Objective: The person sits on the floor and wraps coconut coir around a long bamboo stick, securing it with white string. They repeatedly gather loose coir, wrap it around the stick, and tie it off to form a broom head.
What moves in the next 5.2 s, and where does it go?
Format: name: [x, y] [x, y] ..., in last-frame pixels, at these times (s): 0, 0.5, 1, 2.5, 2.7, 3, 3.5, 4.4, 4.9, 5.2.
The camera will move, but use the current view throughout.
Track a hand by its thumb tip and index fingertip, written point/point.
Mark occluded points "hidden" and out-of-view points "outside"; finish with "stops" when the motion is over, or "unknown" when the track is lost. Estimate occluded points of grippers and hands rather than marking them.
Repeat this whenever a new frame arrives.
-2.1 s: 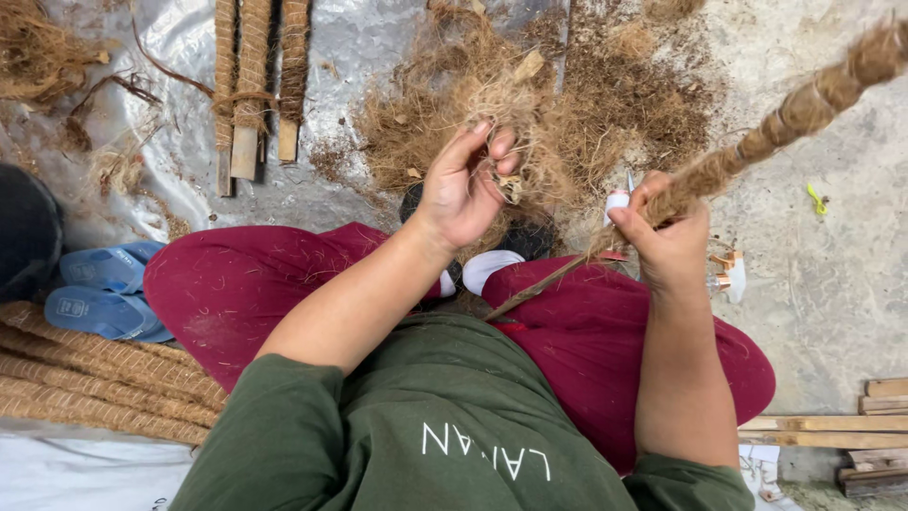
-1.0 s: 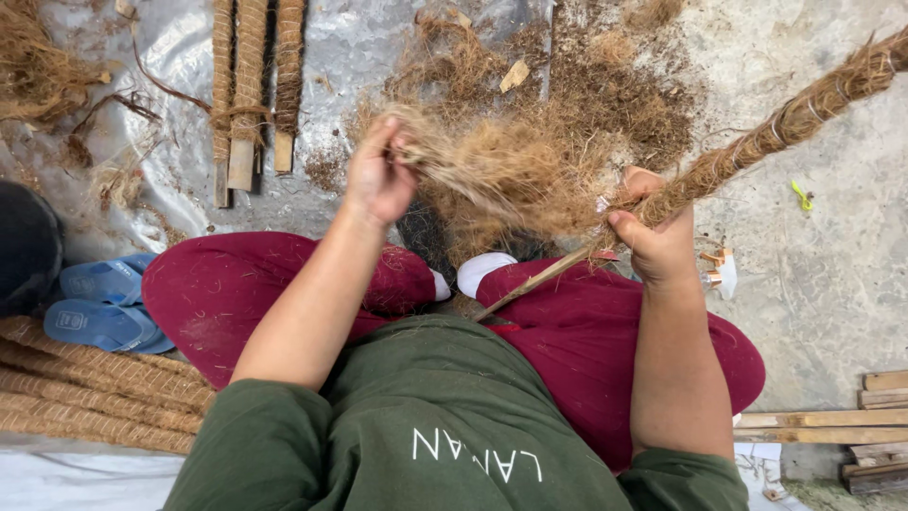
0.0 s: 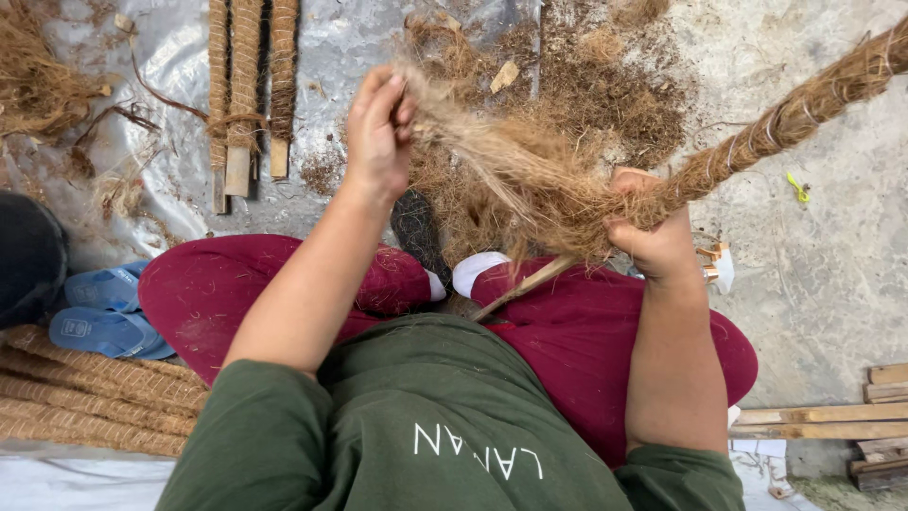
coir-wrapped bamboo stick: [695, 179] [714, 184] [675, 166] [691, 186] [699, 188] [686, 199] [691, 213] [686, 204] [681, 202] [688, 209]
pale stringy coconut husk piece: [475, 149] [334, 151] [475, 185] hidden hidden [128, 176] stops
clump of brown coir fibre: hidden hidden hidden hidden hidden hidden hidden [472, 191] [479, 173] [425, 116]
left hand: [403, 68]/[407, 74] [261, 110]/[266, 109] [459, 124]/[475, 148] unknown
right hand: [611, 229]/[612, 212] [651, 209]/[660, 175] [599, 222]/[588, 171] [636, 222]/[630, 179] [643, 224]/[641, 180] [645, 231]/[641, 187] [632, 242]/[633, 226] [638, 234]/[631, 197] [616, 239]/[610, 208] [619, 252]/[614, 220]

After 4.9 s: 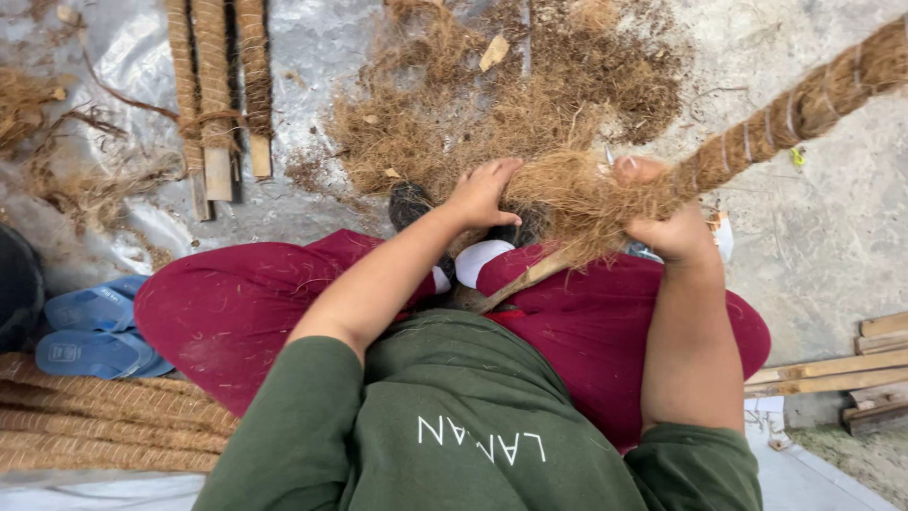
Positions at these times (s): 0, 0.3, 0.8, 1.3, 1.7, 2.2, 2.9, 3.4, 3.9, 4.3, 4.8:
coir-wrapped bamboo stick: [688, 179] [697, 186] [668, 159] [595, 123] [591, 129] [491, 121] [526, 100] [563, 96] [536, 98] [531, 91] [521, 108]
clump of brown coir fibre: [475, 159] [414, 101] [364, 71] [438, 127] [446, 155] [449, 189] [473, 168] [496, 165] [490, 173] [473, 191] [499, 197]
left hand: [517, 218]/[520, 159] [389, 91]/[389, 70] [344, 77]/[337, 50] [428, 139]/[437, 114] [434, 158]/[442, 147] [443, 190]/[479, 187] [511, 193]/[518, 169] [536, 172]/[538, 163] [504, 184]/[496, 149] [363, 160]/[375, 150] [523, 174]/[513, 140]
right hand: [623, 221]/[615, 188] [629, 235]/[619, 200] [599, 207]/[596, 169] [546, 169]/[539, 127] [538, 167]/[541, 132] [465, 169]/[458, 145] [492, 144]/[502, 98] [508, 177]/[545, 113] [517, 161]/[533, 157] [516, 152]/[536, 146] [517, 161]/[523, 143]

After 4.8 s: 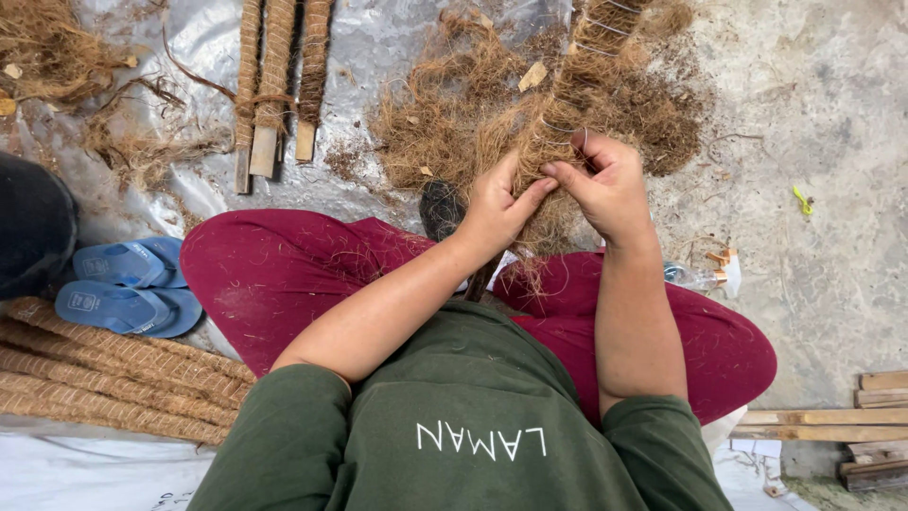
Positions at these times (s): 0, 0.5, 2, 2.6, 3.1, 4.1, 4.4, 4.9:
coir-wrapped bamboo stick: [558, 121] [530, 119] [562, 133] [553, 125] [558, 127] [532, 118] stops
clump of brown coir fibre: [532, 192] [513, 183] [515, 205] [521, 205] [522, 204] [504, 210] stops
left hand: [552, 181]/[546, 149] [543, 175]/[534, 157] [535, 209]/[561, 200] [531, 191]/[542, 183] [529, 202]/[539, 193] [511, 210]/[522, 201] stops
right hand: [548, 168]/[555, 153] [562, 162]/[574, 146] [540, 190]/[572, 196] [531, 169]/[578, 187] [524, 180]/[569, 193] [502, 196]/[547, 204] stops

